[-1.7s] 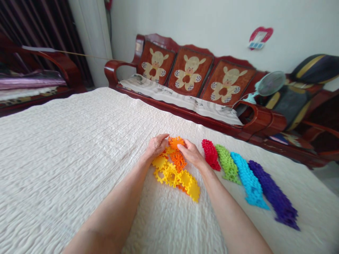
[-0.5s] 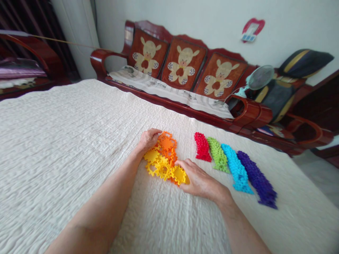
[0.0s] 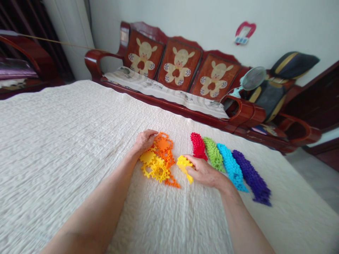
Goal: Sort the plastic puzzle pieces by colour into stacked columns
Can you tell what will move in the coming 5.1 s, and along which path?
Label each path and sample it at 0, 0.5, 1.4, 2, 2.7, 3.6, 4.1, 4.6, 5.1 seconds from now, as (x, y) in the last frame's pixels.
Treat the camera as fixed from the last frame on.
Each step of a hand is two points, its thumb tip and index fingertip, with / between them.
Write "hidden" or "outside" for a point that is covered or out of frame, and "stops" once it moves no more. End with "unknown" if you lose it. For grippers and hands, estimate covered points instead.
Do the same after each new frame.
solid yellow toothed piece: (187, 173) (185, 166) (178, 140) (178, 140) (178, 140) (178, 140) (177, 140) (177, 140) (180, 140)
yellow gear-shaped piece: (183, 163) (187, 158) (185, 130) (183, 130) (184, 129) hidden hidden hidden hidden
right hand: (187, 168)/(179, 158) (186, 164)/(183, 159) (183, 130)/(182, 131) (182, 129)/(182, 132) (184, 128)/(182, 129) (180, 142)/(177, 131) (181, 145)/(174, 135) (180, 146)/(171, 135) (179, 145)/(177, 133)

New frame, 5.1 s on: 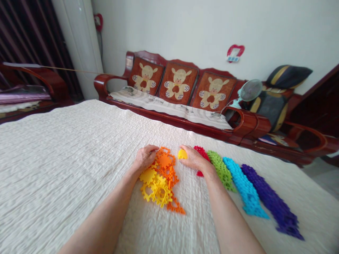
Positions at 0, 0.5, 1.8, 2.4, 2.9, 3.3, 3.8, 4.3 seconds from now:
solid yellow toothed piece: (182, 155) (182, 156) (186, 147) stops
solid yellow square piece: (148, 176) (148, 176) (148, 176) (148, 176) (147, 166) (186, 153) (184, 162) (183, 164)
left hand: (154, 152)/(159, 150) (154, 151)/(159, 150) (146, 146)/(151, 143) (149, 146)/(152, 141) stops
right hand: (182, 160)/(179, 147) (184, 163)/(178, 149) (165, 170)/(158, 163) (149, 180)/(148, 168) (154, 168)/(149, 169) (190, 151)/(187, 147) (185, 168)/(182, 155) (184, 170)/(181, 159)

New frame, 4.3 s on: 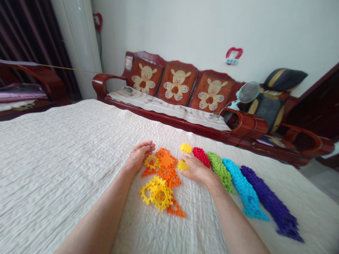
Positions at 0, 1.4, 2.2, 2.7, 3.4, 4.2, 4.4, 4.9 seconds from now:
solid yellow square piece: (183, 165) (185, 149) stops
small yellow frame piece: (152, 162) (152, 162) (152, 162) (152, 163) (179, 148) (185, 166) (185, 164) (186, 162)
right hand: (183, 171)/(181, 160) (186, 153)/(186, 144) (186, 149)/(185, 139) (152, 169)/(153, 160) (185, 147)/(180, 146) (187, 169)/(184, 157) (187, 169)/(183, 158) (184, 166)/(184, 158)

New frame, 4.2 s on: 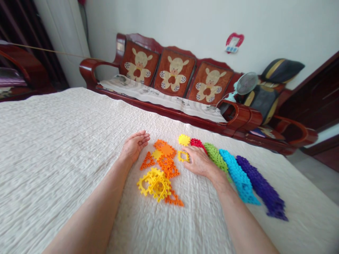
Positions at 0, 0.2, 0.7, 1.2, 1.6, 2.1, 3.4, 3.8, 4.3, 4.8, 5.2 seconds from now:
small yellow frame piece: (183, 157) (183, 155) (185, 153) (178, 161) (177, 163) (180, 162) (185, 140) stops
right hand: (185, 160)/(182, 149) (185, 160)/(180, 149) (182, 157)/(182, 149) (180, 167)/(176, 161) (180, 170)/(175, 159) (179, 167)/(177, 154) (187, 145)/(185, 133) (175, 151)/(170, 146) (162, 153)/(154, 152) (162, 156)/(152, 155) (167, 152)/(160, 153)

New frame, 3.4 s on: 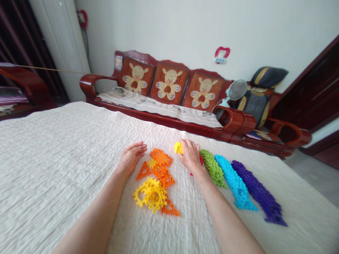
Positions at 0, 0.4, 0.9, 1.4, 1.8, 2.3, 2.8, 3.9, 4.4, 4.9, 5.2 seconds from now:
small solid yellow piece: (152, 163) (152, 163) (152, 163) (152, 163) (154, 161) (152, 170) (167, 156) (179, 150) stops
right hand: (182, 152)/(180, 141) (169, 160)/(165, 154) (157, 162)/(149, 161) (157, 165)/(148, 165) (162, 161)/(155, 162) (163, 176)/(156, 177) (175, 155)/(172, 153) (186, 150)/(183, 150) (186, 150)/(185, 145) (164, 175)/(158, 171) (155, 194)/(149, 187)

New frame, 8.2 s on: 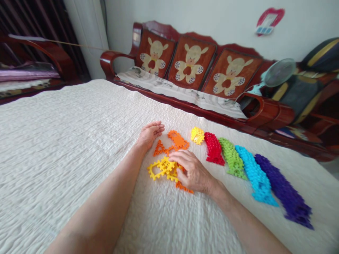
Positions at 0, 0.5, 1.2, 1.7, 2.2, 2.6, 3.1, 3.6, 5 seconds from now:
yellow square grid piece: (167, 166) (168, 165) (177, 163) (198, 138) (198, 137) (199, 137) (199, 136) (199, 136) hidden
yellow square frame piece: (174, 174) (174, 174) (174, 174) (174, 174) (174, 174) (174, 174) (174, 174) (175, 171) (200, 139)
right hand: (181, 170)/(167, 161) (178, 164)/(168, 161) (183, 158)/(180, 155) (204, 140)/(204, 136) (204, 139)/(201, 137) (206, 139)/(202, 139) (193, 147)/(189, 148) (178, 167)/(178, 167) (203, 139)/(202, 138)

